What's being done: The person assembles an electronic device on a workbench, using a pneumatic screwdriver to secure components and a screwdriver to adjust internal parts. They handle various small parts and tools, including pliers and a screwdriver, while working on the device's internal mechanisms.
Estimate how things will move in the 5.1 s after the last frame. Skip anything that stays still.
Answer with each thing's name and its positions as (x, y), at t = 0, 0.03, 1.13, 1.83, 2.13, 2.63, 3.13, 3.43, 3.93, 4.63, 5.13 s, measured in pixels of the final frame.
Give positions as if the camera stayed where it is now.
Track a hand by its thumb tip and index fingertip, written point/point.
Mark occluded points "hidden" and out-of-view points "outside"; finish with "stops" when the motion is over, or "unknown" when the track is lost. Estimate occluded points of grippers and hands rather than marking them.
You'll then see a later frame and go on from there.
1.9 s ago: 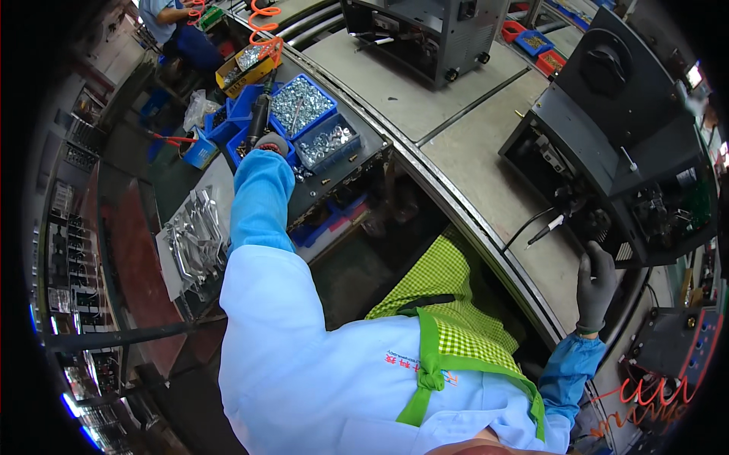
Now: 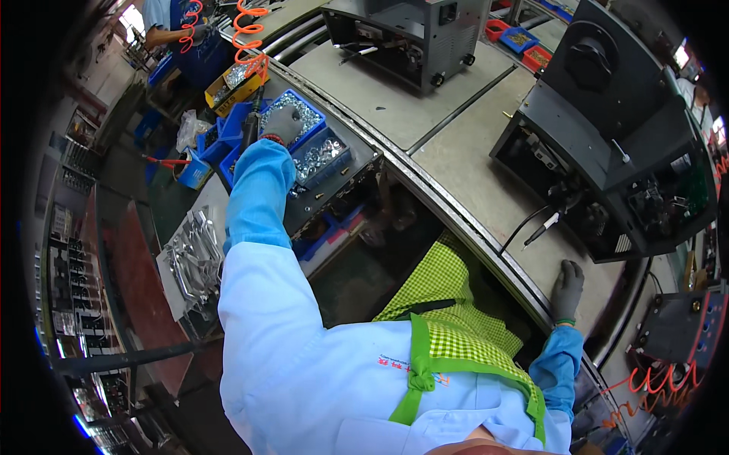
brass bolt: hidden hidden hidden hidden (570, 281) (570, 281) (567, 283) (565, 284) (613, 252) hidden hidden
left hand: (298, 121)/(295, 116) (296, 118)/(292, 115) (333, 150)/(329, 144) (315, 144)/(313, 141) (317, 147)/(315, 144) (509, 270)/(512, 263) (551, 269)/(552, 262) (547, 250)/(555, 244) (641, 224)/(662, 213) (629, 202)/(643, 189) (630, 204)/(643, 191)
right hand: (564, 276)/(567, 263) (565, 275)/(567, 263) (565, 277)/(571, 265) (570, 283)/(576, 271) (573, 286)/(580, 275) (578, 289)/(585, 280) (561, 283)/(565, 272) (561, 284)/(563, 278) (607, 257)/(604, 246) (598, 222)/(598, 226) (592, 221)/(599, 217)

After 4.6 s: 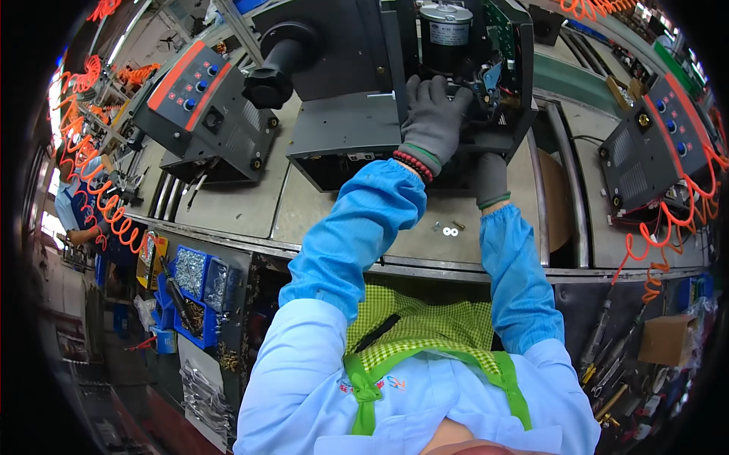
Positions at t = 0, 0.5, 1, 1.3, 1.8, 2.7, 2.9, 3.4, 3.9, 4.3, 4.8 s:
left hand: (460, 116)/(461, 92) (462, 117)/(462, 93) (465, 126)/(472, 96) (438, 221)/(439, 215) (448, 226)/(448, 220) (485, 114)/(493, 97) (487, 116)/(496, 97) (431, 222)/(431, 215) (449, 222)/(446, 216) (479, 121)/(486, 109) (487, 118)/(491, 104)
right hand: (459, 157)/(465, 158) (457, 159)/(462, 149) (492, 133)/(479, 127) (477, 134)/(472, 123) (475, 138)/(473, 127) (466, 151)/(467, 134) (475, 142)/(470, 127) (467, 142)/(466, 131) (472, 142)/(473, 130) (464, 152)/(469, 136) (466, 158)/(473, 145)

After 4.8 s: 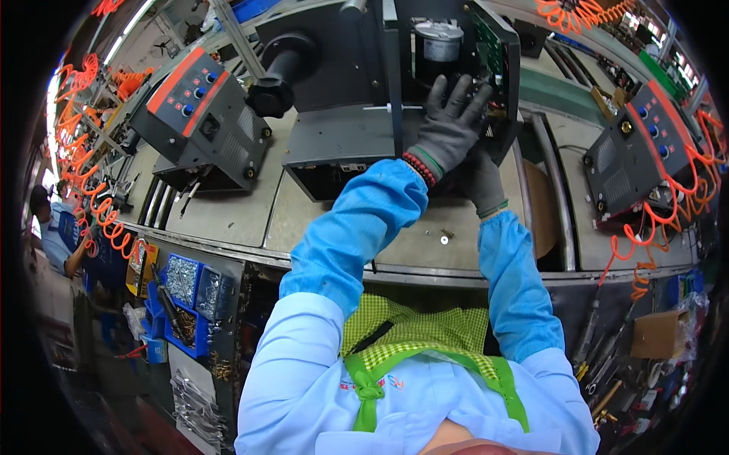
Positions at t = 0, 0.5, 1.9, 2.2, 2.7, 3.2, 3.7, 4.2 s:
left hand: (477, 131)/(481, 118) (476, 140)/(484, 117) (482, 143)/(487, 119) (480, 142)/(487, 117) (482, 142)/(489, 116) (479, 142)/(488, 118) (479, 145)/(489, 121) (472, 146)/(465, 130)
right hand: (456, 169)/(463, 157) (465, 165)/(458, 152) (447, 165)/(453, 138) (450, 169)/(455, 141) (452, 165)/(455, 139) (450, 170)/(455, 145) (445, 162)/(457, 134) (438, 156)/(466, 126)

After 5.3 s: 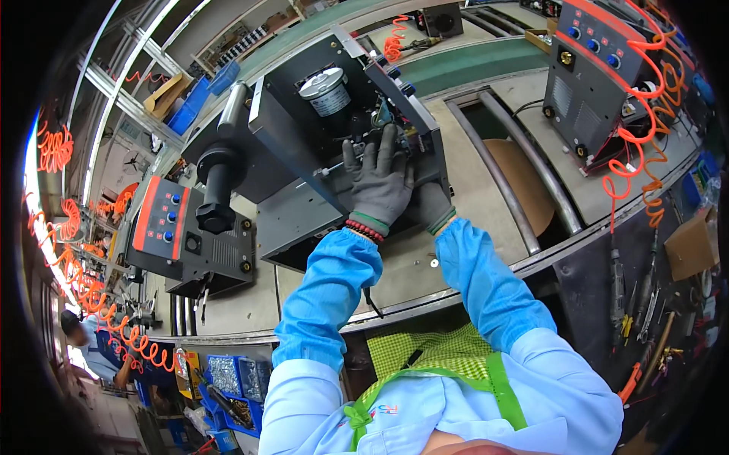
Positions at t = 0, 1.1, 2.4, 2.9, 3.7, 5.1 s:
left hand: (407, 169)/(396, 158) (415, 184)/(394, 157) (425, 185)/(399, 160) (425, 185)/(398, 161) (426, 183)/(402, 161) (412, 193)/(393, 158)

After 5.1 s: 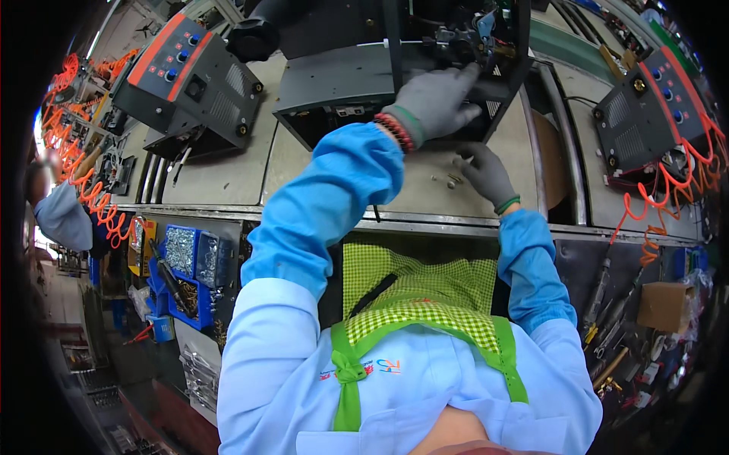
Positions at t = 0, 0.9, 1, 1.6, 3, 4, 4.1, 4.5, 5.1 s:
left hand: (473, 107)/(468, 67) (440, 76)/(445, 67) (440, 75)/(445, 67) (446, 84)/(446, 70) (454, 73)/(449, 66) (463, 96)/(462, 85) (453, 145)/(453, 133) (430, 180)/(433, 176) (450, 89)/(445, 86)
right hand: (458, 163)/(462, 153) (438, 115)/(440, 106) (438, 116)/(440, 105) (437, 115)/(438, 109) (454, 97)/(441, 83) (453, 100)/(444, 88) (453, 93)/(443, 86) (456, 88)/(442, 82) (462, 90)/(442, 89)

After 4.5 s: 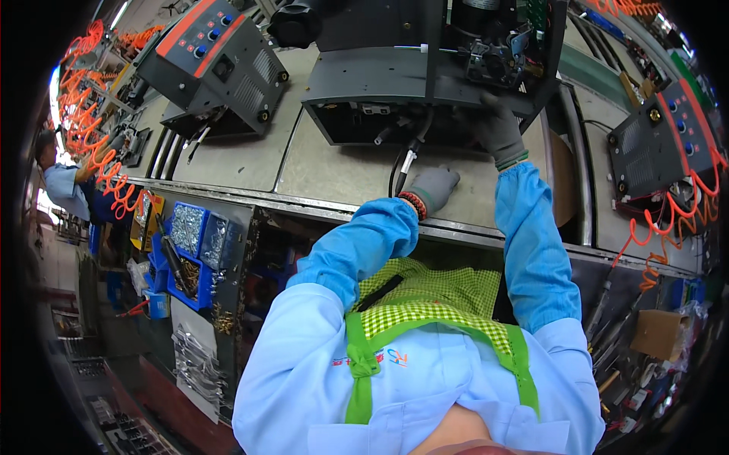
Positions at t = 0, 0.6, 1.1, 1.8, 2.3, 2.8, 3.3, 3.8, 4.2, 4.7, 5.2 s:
left hand: (446, 186)/(449, 183) (479, 100)/(474, 97) (480, 84)/(478, 76) (480, 94)/(475, 83) (482, 94)/(480, 83) (483, 95)/(481, 83) (485, 95)/(482, 83) (484, 94)/(482, 84) (477, 96)/(475, 87) (473, 89)/(466, 77) (472, 85)/(467, 72)
right hand: (482, 99)/(469, 92) (488, 102)/(469, 99) (487, 101)/(470, 92) (471, 118)/(464, 104) (459, 120)/(461, 101) (463, 117)/(467, 97) (460, 120)/(464, 98) (461, 118)/(465, 100) (448, 123)/(449, 115) (431, 109)/(435, 107) (432, 111)/(435, 111)

